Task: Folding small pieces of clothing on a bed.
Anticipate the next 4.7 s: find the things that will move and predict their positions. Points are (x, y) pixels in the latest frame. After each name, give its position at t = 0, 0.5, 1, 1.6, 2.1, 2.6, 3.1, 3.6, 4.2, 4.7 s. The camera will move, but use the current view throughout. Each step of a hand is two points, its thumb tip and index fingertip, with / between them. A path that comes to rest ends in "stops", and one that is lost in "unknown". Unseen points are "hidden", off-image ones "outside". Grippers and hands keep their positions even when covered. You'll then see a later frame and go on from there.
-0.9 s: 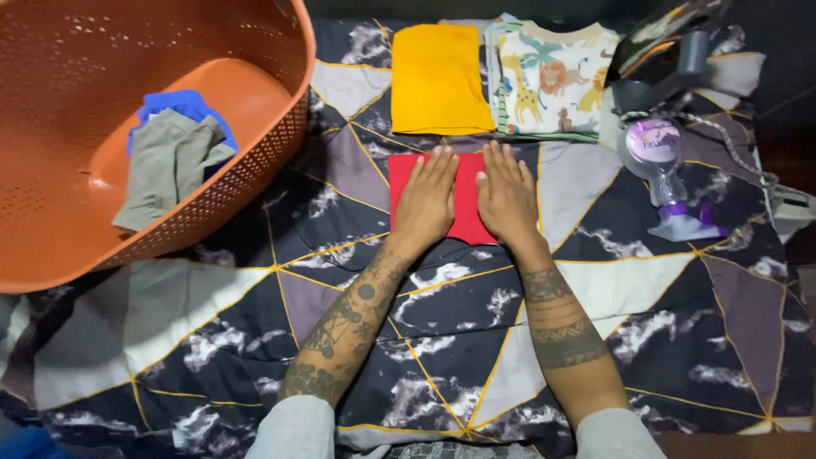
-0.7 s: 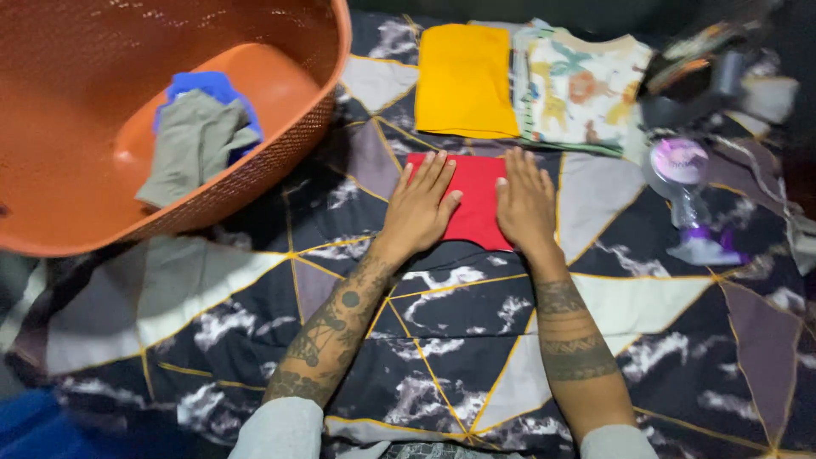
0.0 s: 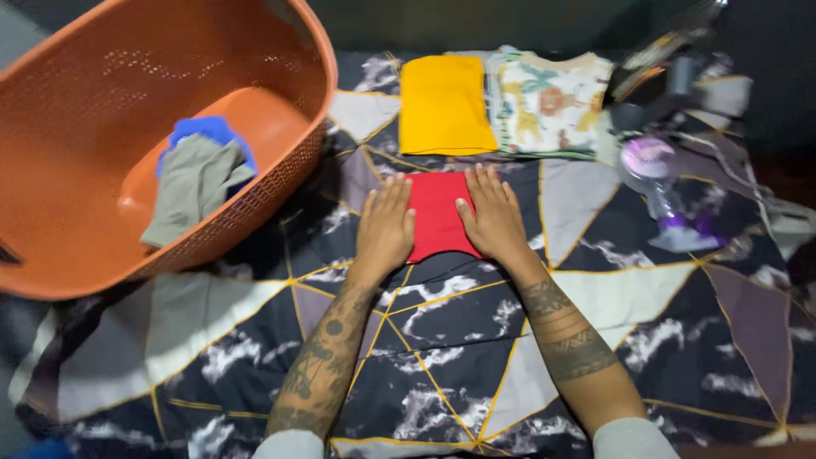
left hand: (414, 214)/(410, 181) (411, 213)/(405, 180) (411, 212)/(402, 180) (411, 213)/(403, 181) (461, 205)/(459, 167) (411, 214)/(402, 182) (411, 215)/(401, 182) (409, 212)/(399, 181) (455, 197)/(457, 166) (430, 211)/(408, 177)
right hand: (460, 203)/(471, 170) (431, 205)/(436, 177) (486, 198)/(494, 171) (456, 193)/(463, 165) (483, 192)/(491, 164) (485, 188)/(489, 170) (463, 207)/(470, 177) (431, 201)/(436, 173) (489, 196)/(495, 168) (485, 197)/(489, 168)

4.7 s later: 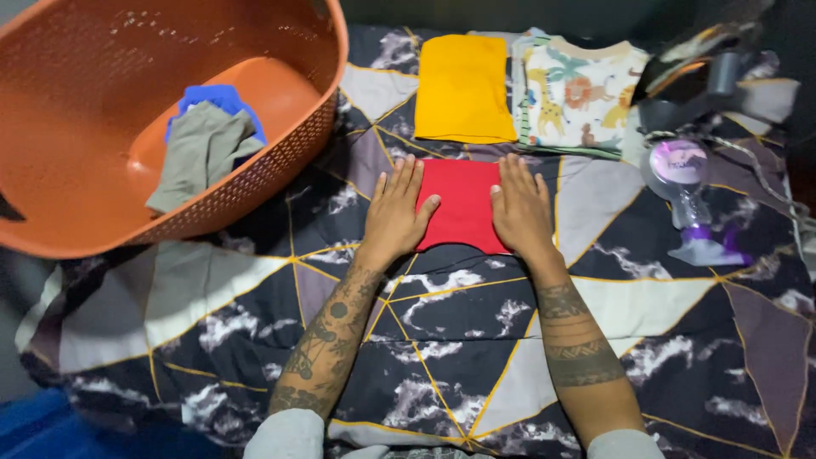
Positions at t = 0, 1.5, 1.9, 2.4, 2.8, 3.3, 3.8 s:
left hand: (436, 199)/(417, 162) (426, 197)/(426, 169) (425, 193)/(420, 160) (434, 195)/(428, 163) (481, 199)/(479, 168) (444, 177)/(418, 146) (430, 200)/(426, 169)
right hand: (495, 190)/(503, 160) (495, 191)/(509, 160) (446, 177)/(456, 152) (501, 189)/(512, 160) (500, 186)/(512, 157) (491, 187)/(502, 158) (495, 189)/(506, 161)

